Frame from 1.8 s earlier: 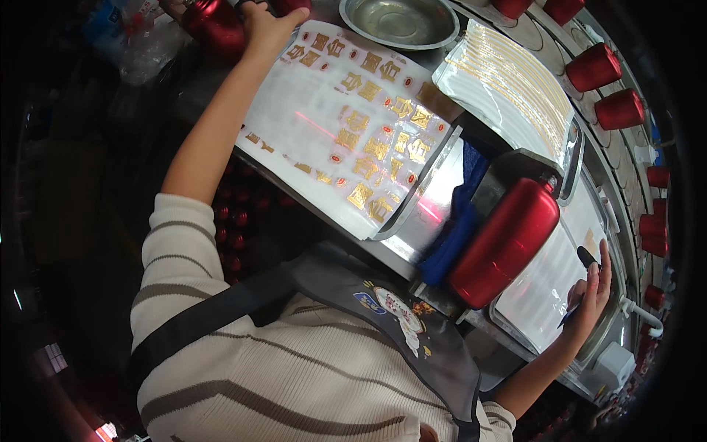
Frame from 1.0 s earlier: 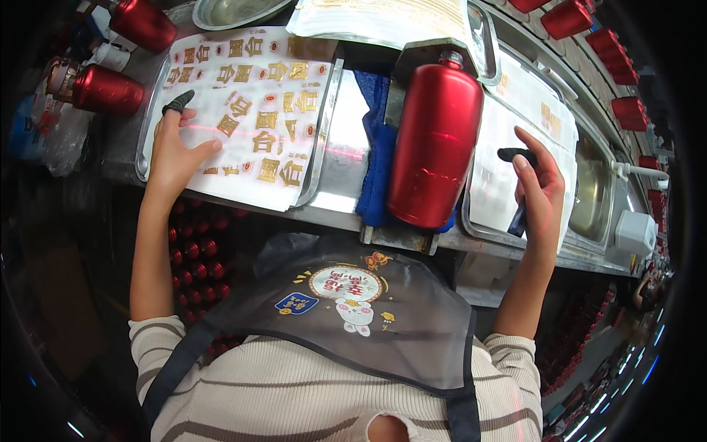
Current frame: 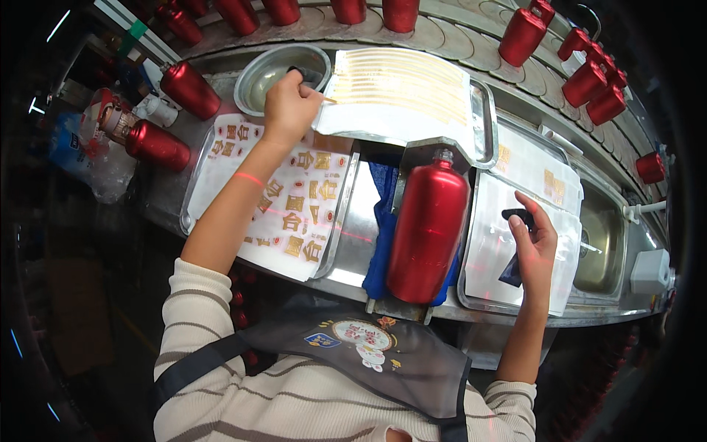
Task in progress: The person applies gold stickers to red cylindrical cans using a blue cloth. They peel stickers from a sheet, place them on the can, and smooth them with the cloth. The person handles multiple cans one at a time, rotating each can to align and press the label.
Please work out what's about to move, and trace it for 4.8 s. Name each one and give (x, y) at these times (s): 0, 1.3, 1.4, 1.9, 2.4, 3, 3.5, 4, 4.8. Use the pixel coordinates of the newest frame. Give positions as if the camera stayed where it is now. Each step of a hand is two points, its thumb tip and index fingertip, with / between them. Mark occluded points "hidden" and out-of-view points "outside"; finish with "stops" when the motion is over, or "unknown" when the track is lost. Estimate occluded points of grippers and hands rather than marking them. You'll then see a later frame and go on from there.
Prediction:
thin gold strip sticker: (395, 105) (416, 296) (417, 294) (422, 287) (424, 284) (421, 282) stops
small blue scraper: (513, 271) (450, 343) (449, 341) (447, 336) (449, 332) (440, 327) (436, 327) (434, 329) (443, 330)
left hand: (320, 92)/(309, 93) (389, 294)/(391, 269) (391, 292)/(394, 267) (398, 281)/(399, 256) (402, 279)/(401, 252) (397, 273)/(387, 231) (400, 275)/(393, 233) (396, 305)/(396, 287) (373, 292)/(383, 276)
right hand: (512, 217)/(519, 191) (441, 301)/(449, 303) (442, 297)/(449, 301) (446, 290)/(450, 294) (447, 286)/(451, 291) (438, 281)/(448, 285) (430, 279)/(449, 283) (431, 279)/(449, 284) (445, 283)/(448, 286)

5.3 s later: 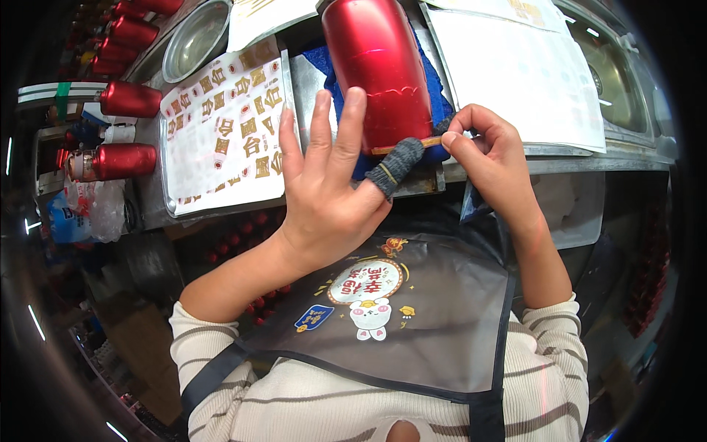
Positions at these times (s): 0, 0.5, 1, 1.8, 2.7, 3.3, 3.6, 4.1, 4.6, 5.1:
thin gold strip sticker: (426, 141) (404, 151) (428, 143) (412, 148) (405, 152) (410, 148) (401, 153) (400, 149) (401, 153) (394, 150)
small blue scraper: (472, 202) (477, 209) (486, 205) (491, 205) (485, 209) (482, 206) (483, 214) (481, 206) (479, 213) (484, 207)
left hand: (372, 182)/(402, 150) (387, 172)/(367, 119) (378, 175)/(398, 149) (366, 179)/(369, 154) (375, 185)/(363, 152) (402, 157)/(389, 105) (375, 183)/(355, 147) (394, 171)/(410, 146) (377, 184)/(356, 149) (386, 175)/(402, 152)
right hand: (446, 137)/(453, 142) (444, 150)/(448, 150) (453, 141)/(456, 144) (452, 146)/(456, 148) (446, 149)/(450, 149) (443, 148)/(446, 147) (446, 155)/(452, 152) (446, 143)/(448, 144) (444, 152)/(447, 152) (450, 142)/(450, 143)

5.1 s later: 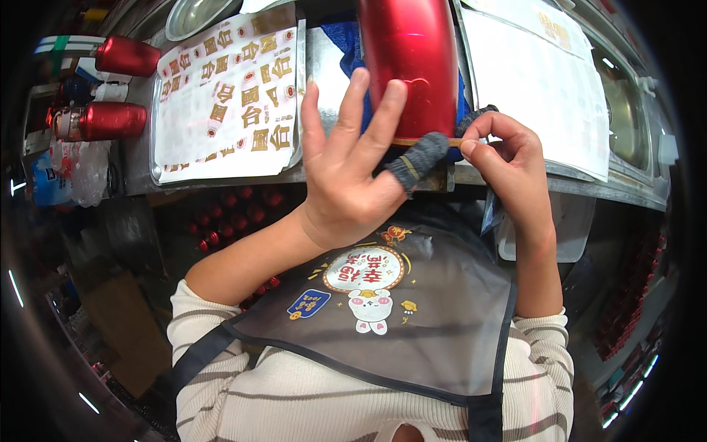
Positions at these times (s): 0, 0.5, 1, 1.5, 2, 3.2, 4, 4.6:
red bottle: (410, 60) (403, 65) (405, 62) (402, 67) (410, 64) (400, 62) (389, 67) (390, 67)
thin gold strip sticker: (408, 141) (410, 144) (400, 141) (409, 143) (427, 141) (422, 141) (402, 146) (402, 144)
small blue scraper: (490, 213) (483, 216) (486, 211) (461, 215) (419, 207) hidden (422, 212) (421, 212)
left hand: (394, 166)/(417, 145) (381, 172)/(367, 124) (388, 168)/(404, 146) (395, 165)/(376, 112) (383, 173)/(374, 144) (363, 172)/(368, 146) (365, 174)/(371, 150) (367, 172)/(375, 150)
right hand: (466, 143)/(466, 144) (458, 149)/(460, 150) (459, 140)/(458, 142) (453, 139)/(458, 136) (402, 138)/(457, 106) (401, 140)/(453, 99) (414, 146)/(443, 107) (427, 138)/(446, 108)

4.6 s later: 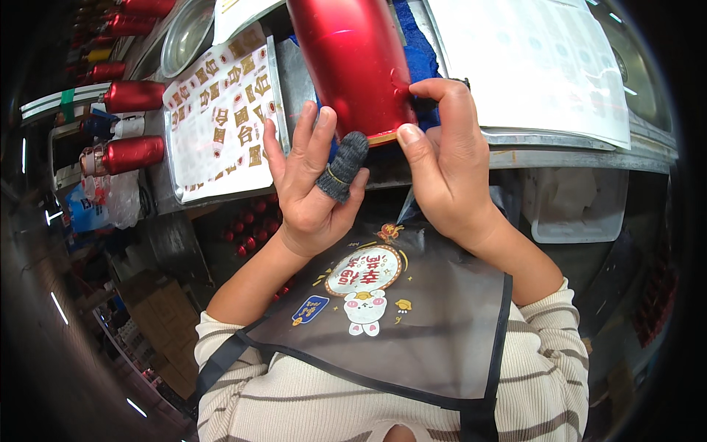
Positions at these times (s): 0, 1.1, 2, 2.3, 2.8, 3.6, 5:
red bottle: (353, 62) (347, 56) (372, 45) (378, 46) (368, 57) (375, 54) (352, 66)
thin gold strip sticker: (382, 138) (354, 134) (407, 131) (403, 138) (391, 154) (400, 160) (380, 167)
white cover sheet: (532, 69) (532, 69) (532, 69) (532, 69) (548, 57) (616, 94) hidden
small blue scraper: (408, 207) hidden hidden hidden (525, 160) (610, 171) (644, 166)
left hand: (357, 170)/(359, 148) (341, 145)/(325, 90) (377, 119)/(336, 45) (383, 130)/(359, 38) (383, 147)/(363, 55) (383, 147)/(358, 58) (387, 156)/(294, 56)
right hand: (403, 128)/(419, 91) (400, 169)/(380, 155) (393, 180)/(378, 168) (472, 138)/(478, 120) (490, 102)/(497, 93) (616, 113)/(627, 120) unknown

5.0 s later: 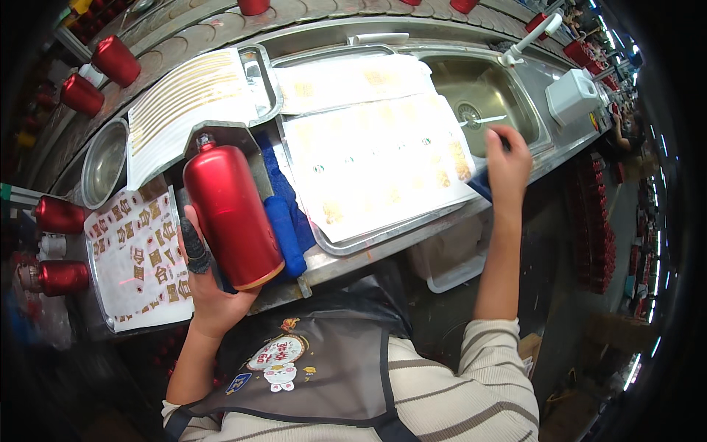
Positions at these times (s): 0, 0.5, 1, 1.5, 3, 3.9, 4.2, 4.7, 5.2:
red bottle: (232, 214) (243, 207) (240, 210) (239, 211) (237, 214) (241, 212) (240, 212) (242, 211) (246, 209)
gold Chinese-character label: hidden (414, 81) (407, 76) (405, 65) (238, 203) (248, 198) (247, 198) (245, 200) (239, 194)
small blue scraper: (482, 183) (437, 91) (433, 81) (426, 81) (304, 205) (309, 252) (309, 251) (313, 250) (251, 203)
left hand: (267, 271)/(196, 213) (282, 278)/(200, 207) (283, 281)/(204, 209) (287, 284)/(211, 211) (277, 279)/(215, 199) (241, 218)/(229, 198) (243, 219)/(231, 203) (243, 218)/(227, 190) (260, 227)/(233, 190)
right hand: (488, 135)/(490, 130) (412, 74)/(409, 56) (407, 65)/(411, 57) (407, 55)/(412, 55) (234, 180)/(242, 160) (258, 207)/(282, 174) (259, 206)/(281, 172) (262, 194)/(284, 172) (254, 189)/(239, 167)

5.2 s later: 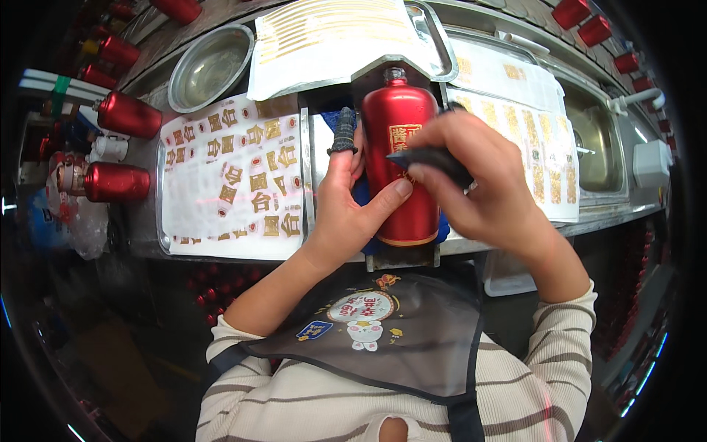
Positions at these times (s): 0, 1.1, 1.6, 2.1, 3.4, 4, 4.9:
red bottle: (402, 164) (407, 162) (407, 164) (394, 162) (427, 159) stops
thin gold strip sticker: (408, 242) (413, 239) (409, 240) (397, 236) (425, 232) stops
small blue scraper: (425, 162) (424, 146) (412, 182) (468, 209) (491, 228) (480, 226) (475, 222)
left hand: (406, 184)/(377, 139) (353, 164)/(370, 151) (390, 255)/(344, 161) (401, 238)/(358, 154) (203, 193)/(176, 184) (199, 180)/(175, 177) (197, 178)/(174, 174)
right hand: (427, 149)/(428, 126) (432, 189)/(435, 183) (431, 201)/(422, 194) (451, 169)/(449, 156) (475, 178)/(473, 155) (468, 180)/(465, 163) (465, 175)/(461, 162)

